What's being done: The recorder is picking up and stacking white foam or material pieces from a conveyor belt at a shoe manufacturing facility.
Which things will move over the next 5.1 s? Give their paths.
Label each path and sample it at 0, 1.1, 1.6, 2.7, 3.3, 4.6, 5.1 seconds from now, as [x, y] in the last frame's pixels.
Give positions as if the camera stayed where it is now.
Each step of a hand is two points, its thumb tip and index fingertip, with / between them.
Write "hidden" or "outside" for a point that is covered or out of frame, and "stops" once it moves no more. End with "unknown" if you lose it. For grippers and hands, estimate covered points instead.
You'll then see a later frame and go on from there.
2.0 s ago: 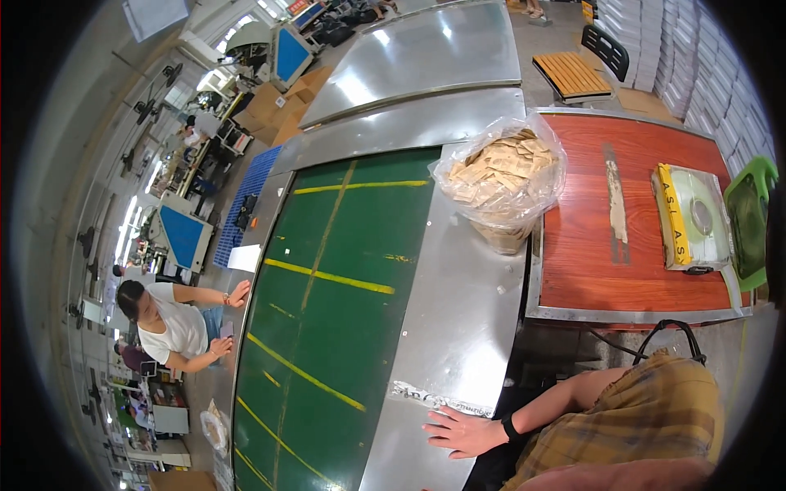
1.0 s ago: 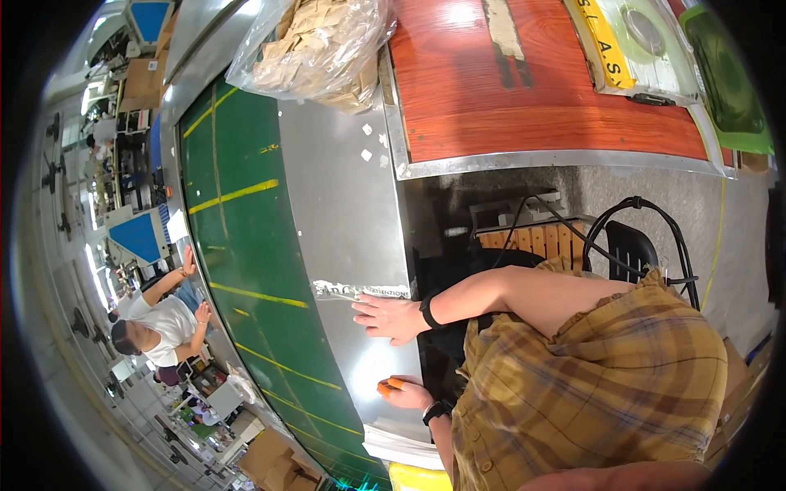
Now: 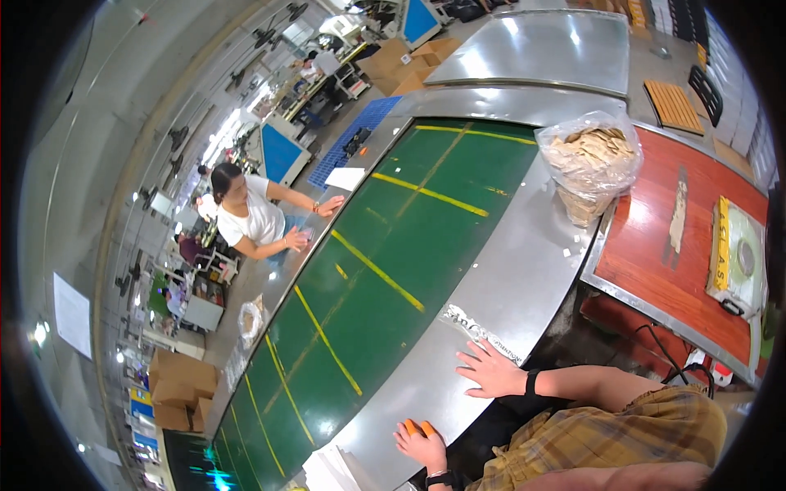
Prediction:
right hand: [469, 392]/[461, 368] [483, 377]/[467, 355] [490, 374]/[476, 349] [487, 371]/[470, 347] [513, 321]/[500, 297] [508, 326]/[498, 301] unknown

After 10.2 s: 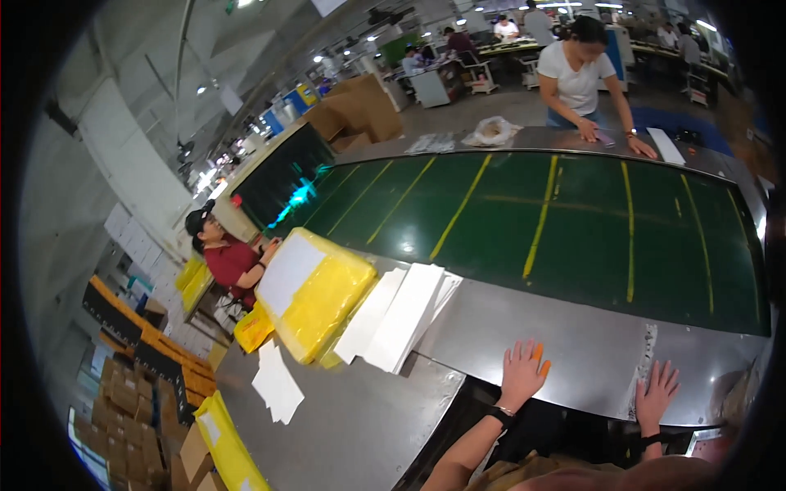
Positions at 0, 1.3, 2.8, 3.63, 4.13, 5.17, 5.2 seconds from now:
left hand: [546, 362]/[538, 344] [553, 361]/[546, 345] [500, 346]/[497, 330] stops
right hand: [641, 388]/[659, 364] [650, 388]/[666, 366] [702, 390]/[718, 386] [703, 391]/[719, 386] unknown

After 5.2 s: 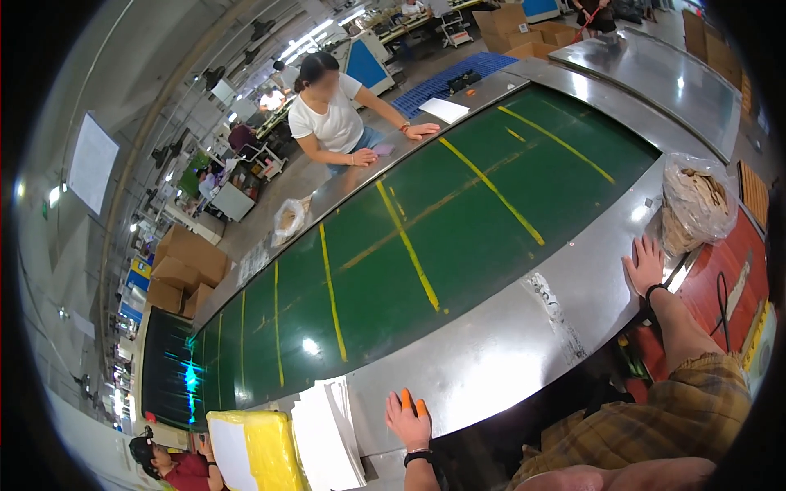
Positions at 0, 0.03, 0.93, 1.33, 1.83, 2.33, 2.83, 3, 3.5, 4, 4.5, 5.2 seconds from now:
left hand: [421, 403]/[405, 393] [421, 403]/[405, 393] [419, 403]/[404, 394] [417, 404]/[403, 394] [414, 403]/[399, 397] [410, 404]/[395, 395] [406, 405]/[392, 396] [405, 405]/[391, 396] [402, 406]/[388, 396] [394, 410]/[380, 401] stops

